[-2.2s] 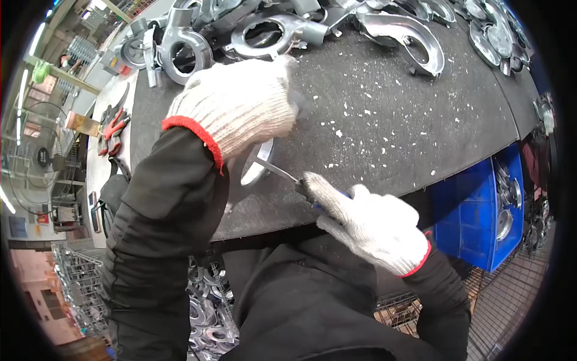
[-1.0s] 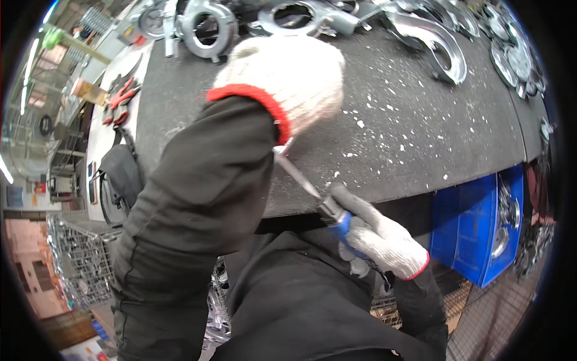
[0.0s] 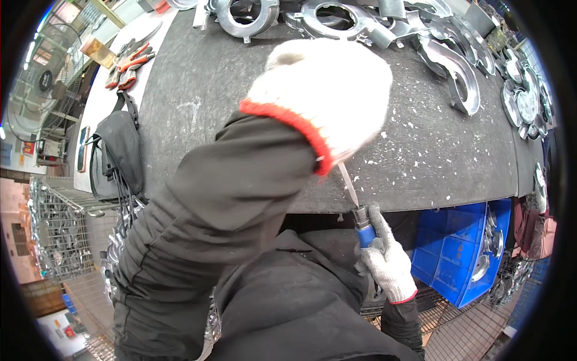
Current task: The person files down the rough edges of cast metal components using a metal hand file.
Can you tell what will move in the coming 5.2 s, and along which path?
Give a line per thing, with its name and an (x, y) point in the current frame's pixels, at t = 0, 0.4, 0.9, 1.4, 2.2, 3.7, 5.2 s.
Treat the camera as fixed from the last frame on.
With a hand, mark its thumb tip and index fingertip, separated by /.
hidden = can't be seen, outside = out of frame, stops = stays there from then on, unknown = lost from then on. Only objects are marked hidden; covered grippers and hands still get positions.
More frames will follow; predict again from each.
silver cast metal housing: (326, 104) (330, 87) (295, 113) (256, 144) (233, 169) (307, 163) (292, 188)
metal hand file with blue handle: (359, 209) (373, 200) (373, 145) (330, 189) (320, 196) (409, 199) (361, 233)
left hand: (371, 107)/(361, 93) (310, 130)/(294, 90) (277, 158)/(257, 120) (251, 177)/(241, 146) (202, 197)/(192, 175) (283, 200)/(299, 159) (291, 208)/(288, 218)
right hand: (367, 253)/(375, 211) (370, 250)/(390, 199) (394, 196)/(387, 155) (355, 215)/(345, 188) (335, 248)/(334, 197) (399, 266)/(432, 197) (384, 286)/(395, 226)

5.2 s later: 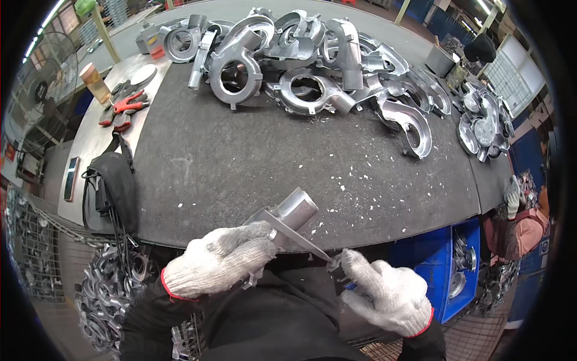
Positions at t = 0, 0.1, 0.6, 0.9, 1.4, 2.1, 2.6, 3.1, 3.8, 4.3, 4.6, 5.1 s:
silver cast metal housing: (275, 227) (275, 229) (275, 231) (271, 229) (271, 227) (261, 239) (264, 241) (280, 223) (274, 230) (277, 228) (262, 206) (279, 222)
metal hand file with blue handle: (328, 260) (340, 261) (328, 290) (328, 284) (334, 243) (325, 286) (317, 296) (341, 249) (322, 258) (324, 246) (363, 224) (324, 255)
left hand: (276, 240)/(271, 251) (274, 242)/(272, 252) (272, 271)/(278, 244) (275, 264)/(275, 236) (271, 278)/(269, 222) (259, 274)/(260, 259) (272, 284)/(270, 261) (284, 276)/(285, 226) (269, 266)/(273, 245) (273, 264)/(275, 244) (255, 259)/(271, 212) (264, 273)/(260, 250)
right hand: (352, 299)/(354, 252) (360, 297)/(362, 238) (358, 317)/(338, 277) (355, 310)/(340, 263) (352, 282)/(347, 241) (342, 306)/(323, 273) (348, 314)/(324, 275) (353, 290)/(358, 244) (345, 286)/(335, 245) (344, 283)/(337, 237) (365, 267)/(375, 218) (349, 291)/(342, 245)

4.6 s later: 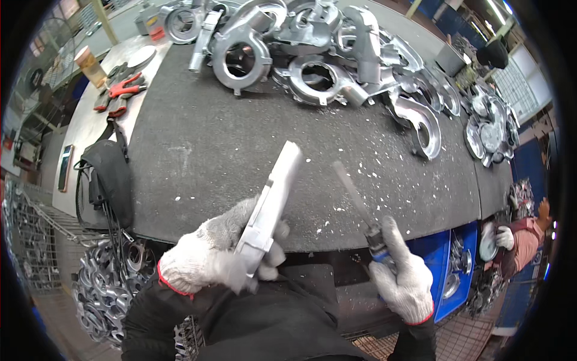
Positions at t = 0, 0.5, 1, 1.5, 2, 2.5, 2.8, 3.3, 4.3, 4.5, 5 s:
silver cast metal housing: (268, 209) (284, 222) (291, 230) (293, 245) (290, 274) (289, 274) (296, 242) (287, 229) (282, 211) (284, 212) (284, 224)
metal hand file with blue handle: (371, 227) (329, 258) (330, 262) (328, 284) (330, 323) (330, 326) (343, 295) (318, 297) (325, 277) (323, 278) (354, 260)
left hand: (261, 270)/(276, 214) (267, 278)/(262, 251) (284, 292)/(275, 255) (276, 301)/(282, 263) (253, 308)/(308, 297) (262, 311)/(305, 288) (281, 328)/(298, 256) (284, 297)/(281, 244) (291, 287)/(286, 235) (297, 286)/(293, 241) (283, 281)/(293, 227)
right hand: (370, 270)/(384, 221) (353, 294)/(348, 248) (347, 300)/(344, 257) (353, 305)/(339, 271) (361, 318)/(348, 308) (361, 317)/(358, 309) (356, 317)/(344, 280) (334, 325)/(331, 278) (338, 309)/(338, 266) (339, 307)/(339, 260) (353, 300)/(359, 251)

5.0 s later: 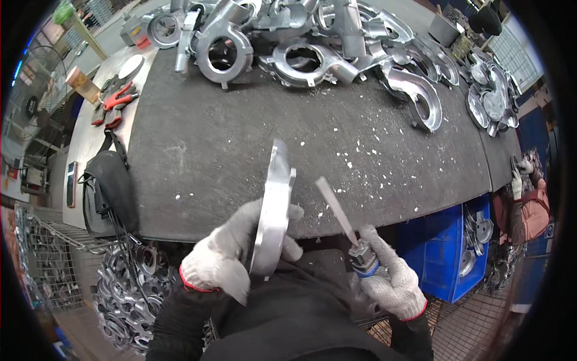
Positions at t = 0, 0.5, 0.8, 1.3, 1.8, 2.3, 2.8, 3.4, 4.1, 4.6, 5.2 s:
silver cast metal housing: (273, 212) (277, 218) (276, 216) (282, 217) (293, 211) (291, 204) (289, 210) (293, 205) (308, 198) (331, 212) (316, 254)
metal hand file with blue handle: (356, 244) (329, 255) (325, 256) (324, 275) (352, 226) (354, 220) (341, 250) (350, 239) (365, 232) (374, 249) (357, 304)
left hand: (275, 270)/(285, 214) (263, 260)/(263, 244) (271, 267)/(269, 254) (282, 270)/(270, 254) (293, 263)/(289, 241) (296, 248)/(288, 234) (292, 265)/(284, 235) (301, 259)/(292, 235) (291, 277)/(304, 218) (313, 278)/(318, 232) (277, 308)/(322, 287)
right hand: (359, 286)/(362, 234) (351, 293)/(345, 235) (349, 291)/(342, 235) (355, 298)/(326, 266) (368, 270)/(374, 219) (370, 268)/(370, 221) (368, 285)/(355, 227) (366, 278)/(362, 229) (379, 278)/(386, 216) (391, 292)/(389, 238) (389, 309)/(359, 288)

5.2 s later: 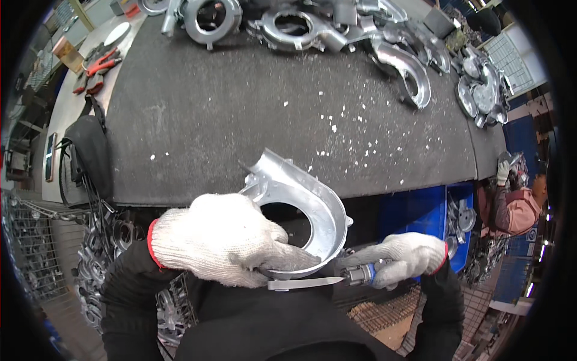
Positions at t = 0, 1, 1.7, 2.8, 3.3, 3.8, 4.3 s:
silver cast metal housing: (299, 217) (290, 184) (275, 142) (277, 153) (265, 167) (260, 179) (268, 182)
metal hand file with blue handle: (343, 278) (337, 270) (327, 228) (331, 218) (309, 236) (318, 220) (316, 208)
left hand: (255, 278)/(306, 255) (275, 284)/(298, 212) (322, 230)/(296, 170) (268, 208)/(269, 195) (259, 217)/(263, 192) (278, 256)/(271, 211) (271, 238)/(259, 199)
right hand: (378, 285)/(344, 260) (357, 296)/(343, 243) (331, 273)/(341, 212) (351, 267)/(352, 204) (341, 270)/(324, 222) (339, 259)/(339, 206) (336, 250)/(329, 197)

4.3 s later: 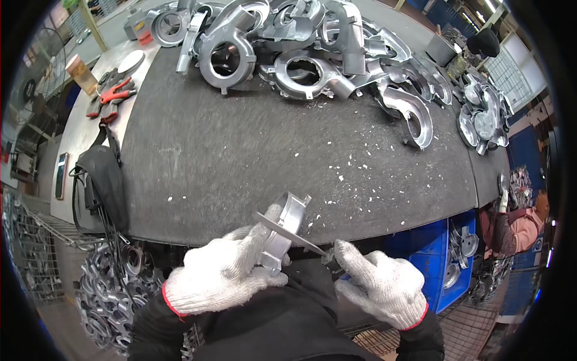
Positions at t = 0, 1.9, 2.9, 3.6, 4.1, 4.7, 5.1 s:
silver cast metal housing: (281, 233) (275, 256) (273, 243) (265, 234) (264, 236) (272, 226) (273, 230)
metal hand file with blue handle: (324, 255) (333, 297) (325, 284) (314, 285) (304, 281) (311, 259) (329, 251)
left hand: (284, 282)/(273, 246) (273, 308)/(305, 277) (260, 304)/(283, 265) (264, 290)/(260, 258) (285, 275)/(271, 217) (279, 265)/(278, 205) (281, 279)/(285, 218)
right hand: (340, 290)/(335, 246) (362, 277)/(330, 277) (346, 302)/(336, 261) (334, 312)/(325, 265) (319, 309)/(316, 262) (318, 292)/(323, 246) (337, 283)/(341, 237)

